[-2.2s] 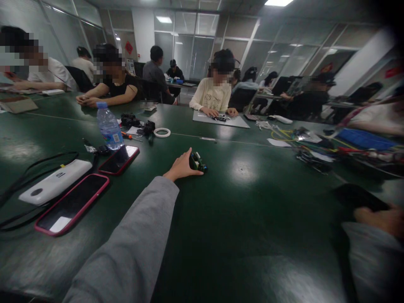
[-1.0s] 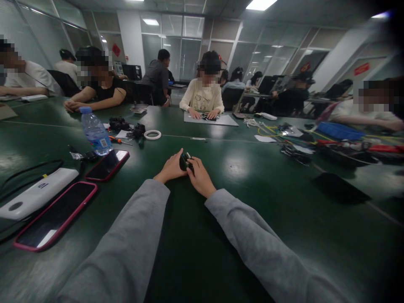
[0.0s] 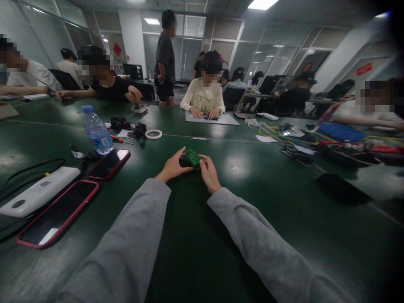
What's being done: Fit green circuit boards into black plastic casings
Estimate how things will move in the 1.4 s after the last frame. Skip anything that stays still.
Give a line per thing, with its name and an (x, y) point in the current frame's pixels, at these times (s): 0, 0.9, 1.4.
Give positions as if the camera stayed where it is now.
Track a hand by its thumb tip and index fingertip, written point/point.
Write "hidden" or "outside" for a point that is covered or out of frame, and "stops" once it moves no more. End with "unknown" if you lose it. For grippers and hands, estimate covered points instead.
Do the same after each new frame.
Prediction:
left hand: (193, 169)/(185, 147) (186, 165)/(187, 147) (183, 162)/(186, 148)
right hand: (202, 160)/(199, 156) (195, 165)/(199, 157) (197, 163)/(199, 157)

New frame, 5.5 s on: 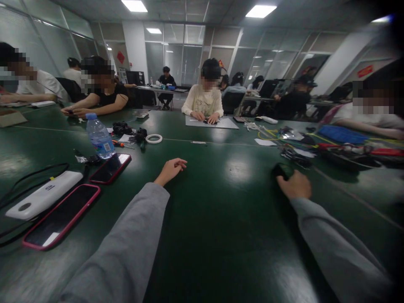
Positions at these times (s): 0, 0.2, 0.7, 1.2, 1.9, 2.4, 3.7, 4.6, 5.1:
green circuit board: hidden (213, 161) (187, 168) (190, 166) stops
black plastic casing: hidden (212, 163) (187, 170) (191, 168) stops
left hand: (180, 167)/(186, 162) (182, 163)/(185, 159) (184, 160)/(186, 158) (179, 154)/(179, 162) (182, 156)/(178, 167) (175, 154)/(177, 161) (180, 156)/(181, 164) (180, 157)/(177, 166) (179, 157)/(178, 165)

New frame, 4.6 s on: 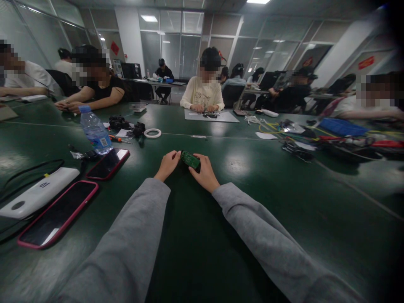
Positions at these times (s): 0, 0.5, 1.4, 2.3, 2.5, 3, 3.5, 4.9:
right hand: (192, 168)/(194, 155) (192, 168)/(194, 155) (192, 168)/(194, 155) (191, 169)/(191, 157) (191, 170)/(190, 158) (192, 164)/(192, 157) (195, 163)/(196, 157) (199, 160)/(199, 155)

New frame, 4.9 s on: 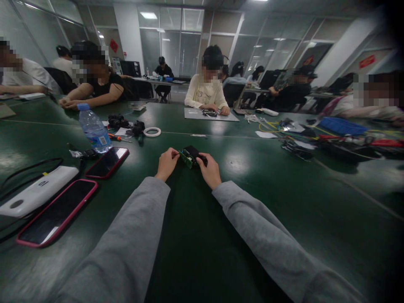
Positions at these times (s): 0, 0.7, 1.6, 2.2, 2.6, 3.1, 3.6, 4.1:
green circuit board: (186, 158) (185, 157) (185, 154) (186, 156) (186, 155) (184, 152) (185, 155) (194, 154)
black plastic casing: (194, 155) (198, 155) (203, 153) (257, 163) (332, 177) stops
left hand: (179, 155)/(178, 155) (192, 167)/(178, 144) (192, 167)/(181, 141) (192, 167)/(181, 141) (192, 167)/(181, 140) (184, 156)/(180, 137) (193, 163)/(186, 141) (187, 152)/(180, 143)
right hand: (198, 158)/(199, 154) (201, 161)/(204, 152) (206, 159)/(212, 151) unknown

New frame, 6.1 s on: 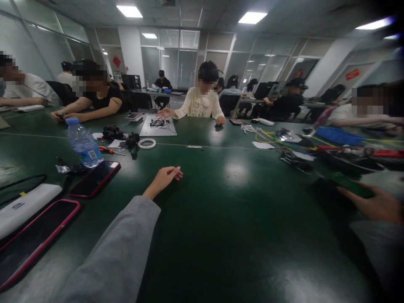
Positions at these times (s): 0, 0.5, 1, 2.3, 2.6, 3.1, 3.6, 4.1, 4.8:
black plastic casing: (335, 194) hidden hidden (191, 178) stops
left hand: (180, 168)/(182, 174) (180, 169)/(182, 175) (179, 169)/(181, 174) (182, 175)/(180, 168) (182, 175)/(180, 167) stops

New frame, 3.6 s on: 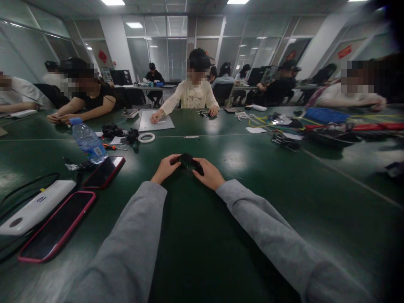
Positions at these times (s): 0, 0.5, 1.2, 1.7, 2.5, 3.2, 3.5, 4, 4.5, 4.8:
right hand: (194, 171)/(193, 159) (196, 171)/(194, 159) (196, 170)/(194, 160) (200, 163)/(198, 158) (194, 174)/(194, 161) (192, 173)/(193, 159) (228, 149)/(216, 149) (197, 169)/(199, 158) (191, 177)/(194, 164) (192, 176)/(194, 163)

